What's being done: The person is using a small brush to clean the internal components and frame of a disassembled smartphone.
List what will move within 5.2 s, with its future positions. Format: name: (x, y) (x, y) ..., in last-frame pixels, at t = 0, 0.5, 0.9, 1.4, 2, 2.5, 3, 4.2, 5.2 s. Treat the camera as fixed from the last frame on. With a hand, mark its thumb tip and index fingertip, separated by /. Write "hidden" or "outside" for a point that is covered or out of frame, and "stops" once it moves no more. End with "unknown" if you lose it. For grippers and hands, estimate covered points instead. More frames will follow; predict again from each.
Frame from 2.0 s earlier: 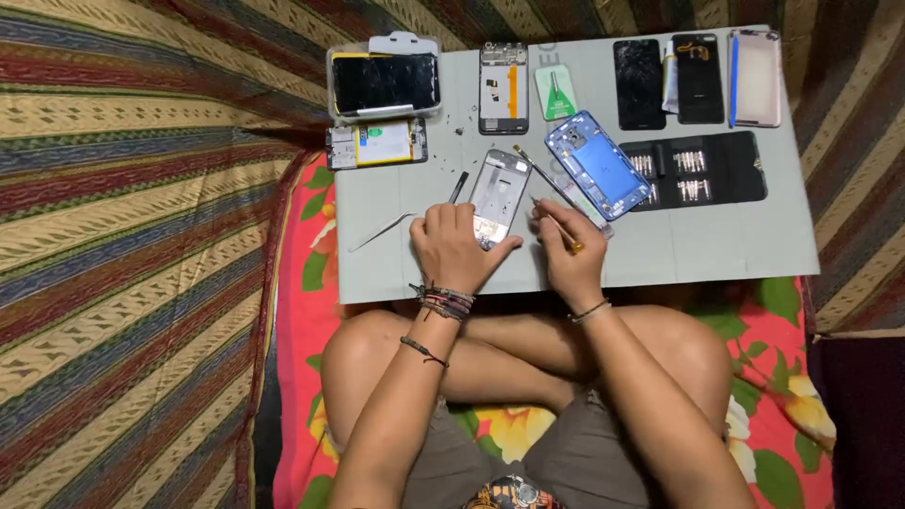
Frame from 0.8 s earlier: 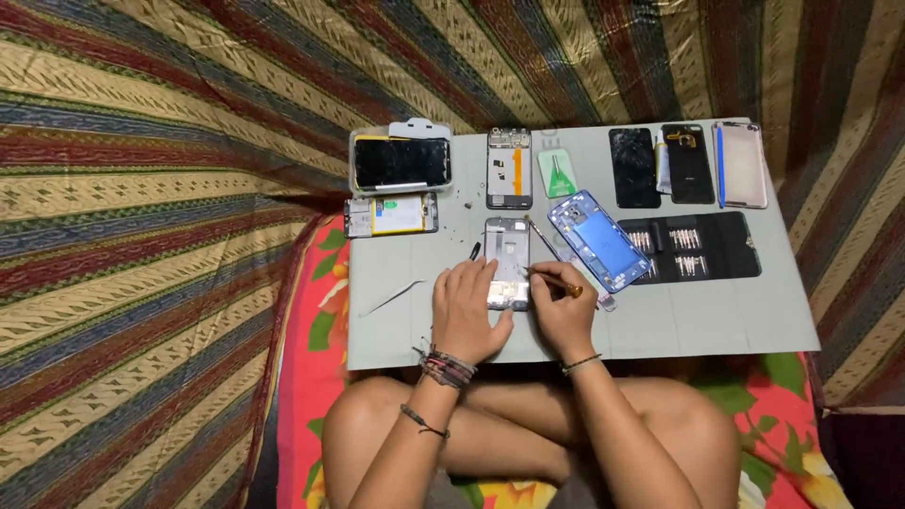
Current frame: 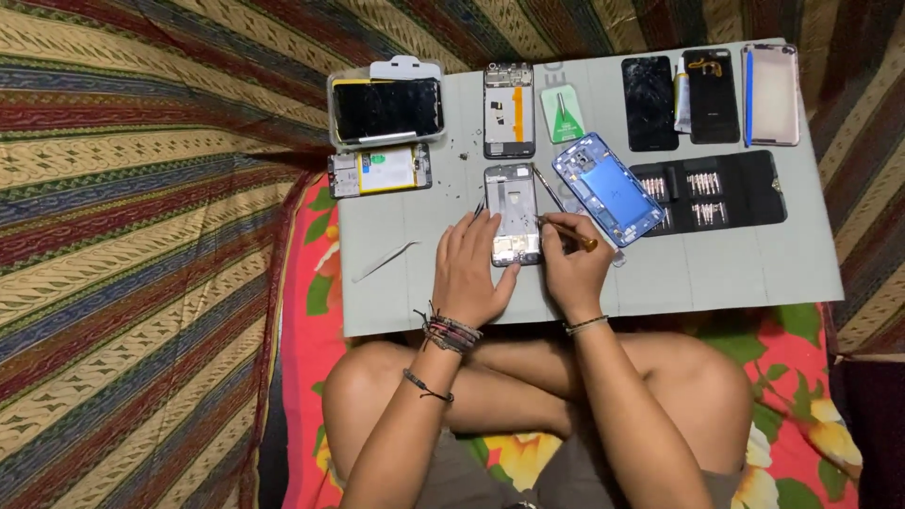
brown precision screwdriver with gold cap: (567, 232) (544, 236) (543, 237) (550, 234) (585, 241) stops
right hand: (551, 226)/(550, 217) (529, 233)/(527, 222) (525, 234)/(525, 223) (530, 232)/(529, 220) (563, 235)/(564, 229) (558, 237)/(558, 232) stops

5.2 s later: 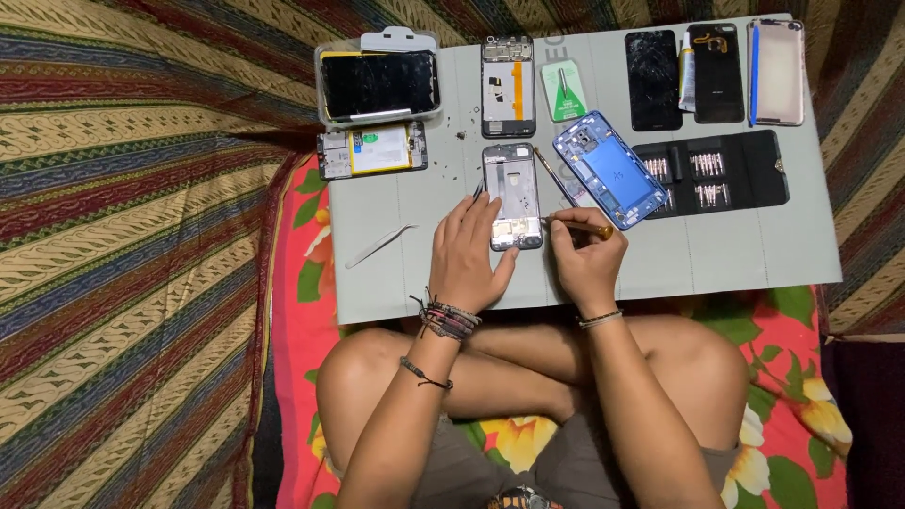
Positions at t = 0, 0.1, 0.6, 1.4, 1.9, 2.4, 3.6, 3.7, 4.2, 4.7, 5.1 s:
brown precision screwdriver with gold cap: (580, 225) (578, 226) (572, 229) (574, 231) (586, 224) (581, 223) (576, 223) (574, 221) (551, 215) (563, 210) (550, 209)
left hand: (516, 250)/(498, 203) (516, 250)/(498, 203) (515, 249)/(497, 203) (517, 252)/(500, 204) (517, 252)/(499, 206) (517, 252)/(500, 206) (519, 254)/(507, 210) (520, 254)/(509, 210) (524, 254)/(509, 210) (580, 210)/(580, 195) (574, 199)/(576, 183)
right hand: (558, 222)/(558, 218) (558, 222)/(556, 218) (557, 222)/(555, 219) (556, 224)/(555, 221) (563, 214)/(566, 216) (558, 213)/(562, 214) (553, 213)/(556, 214) (550, 212)/(554, 215) (530, 210)/(547, 216) (550, 206)/(558, 219) (559, 205)/(561, 225)

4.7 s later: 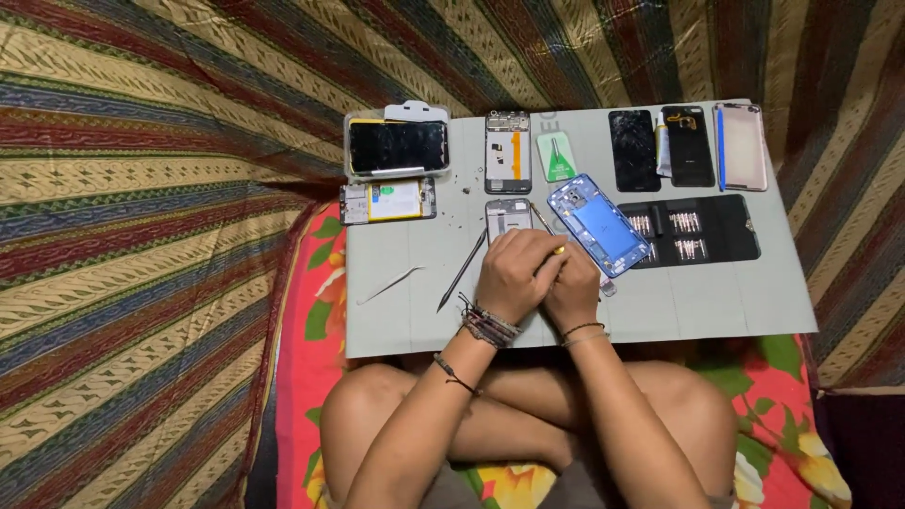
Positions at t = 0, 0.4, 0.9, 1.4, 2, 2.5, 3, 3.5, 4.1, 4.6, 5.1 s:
left hand: (568, 253)/(568, 240) (562, 242)/(563, 229) (555, 240)/(563, 232) (515, 286)/(509, 257) stops
right hand: (544, 252)/(551, 264) (551, 251)/(553, 268) (550, 248)/(547, 261) (549, 251)/(544, 242) (543, 249)/(552, 251) (546, 251)/(543, 246) (536, 252)/(537, 252) (547, 249)/(541, 250) (554, 251)/(558, 232) (552, 248)/(560, 219) (544, 240)/(543, 232)

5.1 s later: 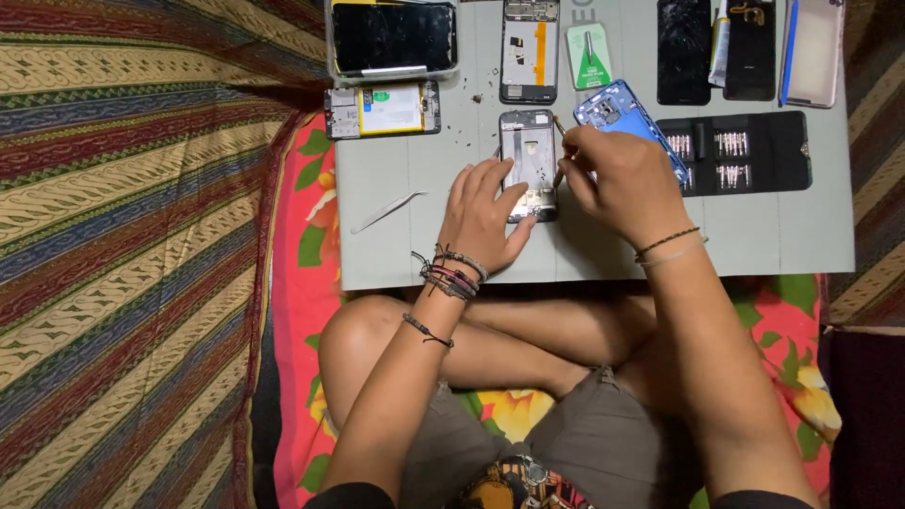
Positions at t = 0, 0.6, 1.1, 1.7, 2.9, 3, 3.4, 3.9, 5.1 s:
brown precision screwdriver with gold cap: (563, 170) (566, 176) (563, 180) (579, 169) (604, 177) stops
left hand: (533, 217)/(523, 188) (533, 217)/(523, 188) (534, 216)/(524, 187) (533, 215)/(524, 187) (535, 220)/(522, 189) (534, 218)/(523, 187) (488, 192)/(499, 172) (478, 189)/(487, 168) (490, 191)/(496, 172)
right hand: (570, 161)/(569, 151) (575, 164)/(595, 167) (567, 162)/(595, 171) (571, 171)/(572, 161) (594, 175)/(613, 164) (594, 175)/(612, 164) (591, 176)/(605, 164) stops

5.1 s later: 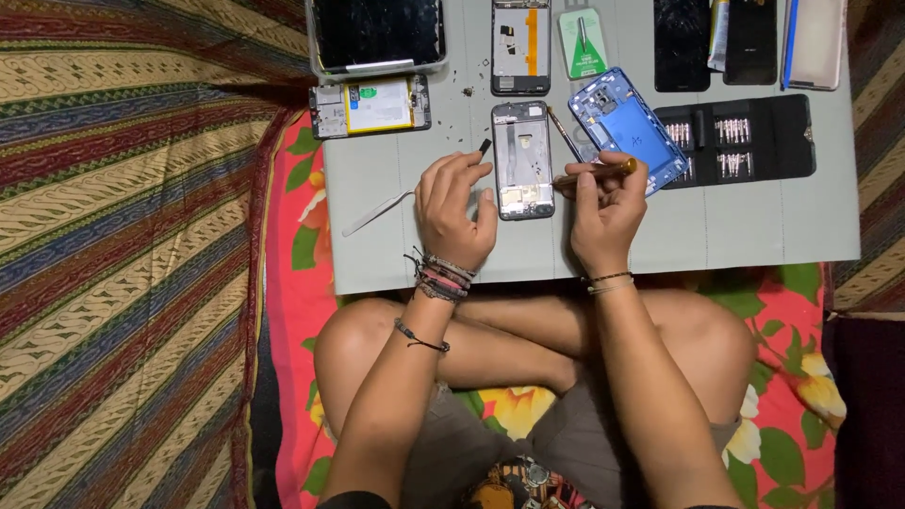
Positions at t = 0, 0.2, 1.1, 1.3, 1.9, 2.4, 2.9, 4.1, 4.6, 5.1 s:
brown precision screwdriver with gold cap: (595, 174) (594, 174) (582, 179) (585, 176) (589, 174) (590, 175) (591, 180) (579, 208) stops
left hand: (484, 189)/(490, 170) (485, 189)/(490, 170) (493, 189)/(494, 172) (494, 188)/(495, 173) (496, 188)/(496, 172) (496, 188)/(497, 167) (502, 188)/(497, 165) (508, 194)/(506, 183) (511, 194)/(509, 186) (531, 217)/(522, 189)
right hand: (588, 173)/(601, 158) (586, 173)/(600, 160) (571, 181)/(577, 164) (577, 179)/(579, 154) (584, 178)/(594, 149) (584, 177)/(606, 141) (584, 182)/(604, 143) (567, 192)/(581, 162) (579, 193)/(592, 162) (572, 195)/(584, 165)

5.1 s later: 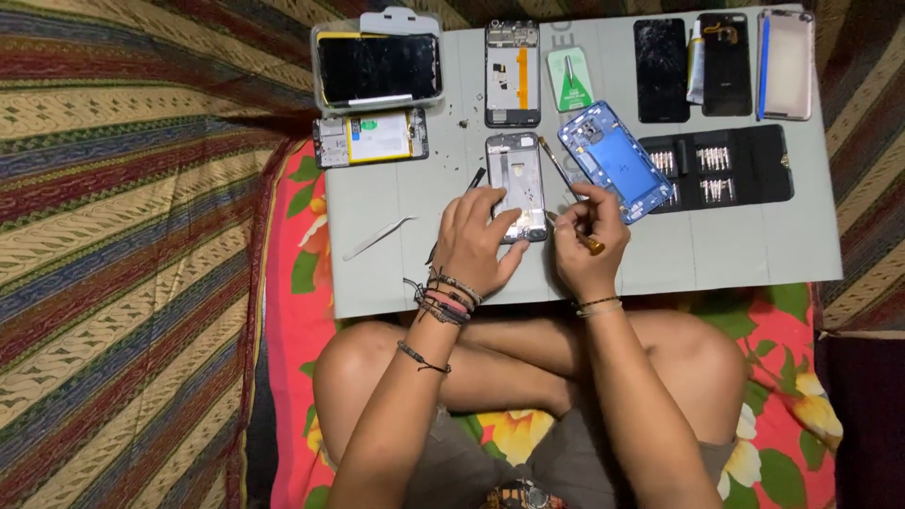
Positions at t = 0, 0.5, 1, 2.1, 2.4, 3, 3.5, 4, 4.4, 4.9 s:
brown precision screwdriver with gold cap: (575, 232) (574, 233) (575, 234) (578, 214) (578, 215) (545, 188) (565, 185) (576, 198) (585, 209) (588, 222)
right hand: (564, 219)/(575, 191) (562, 219)/(573, 191) (563, 221)/(574, 194) (567, 208)/(560, 185) (564, 210)/(557, 188) (541, 194)/(549, 180) (554, 187)/(557, 187) (567, 195)/(585, 184) (581, 211)/(597, 205) (587, 223)/(601, 221)

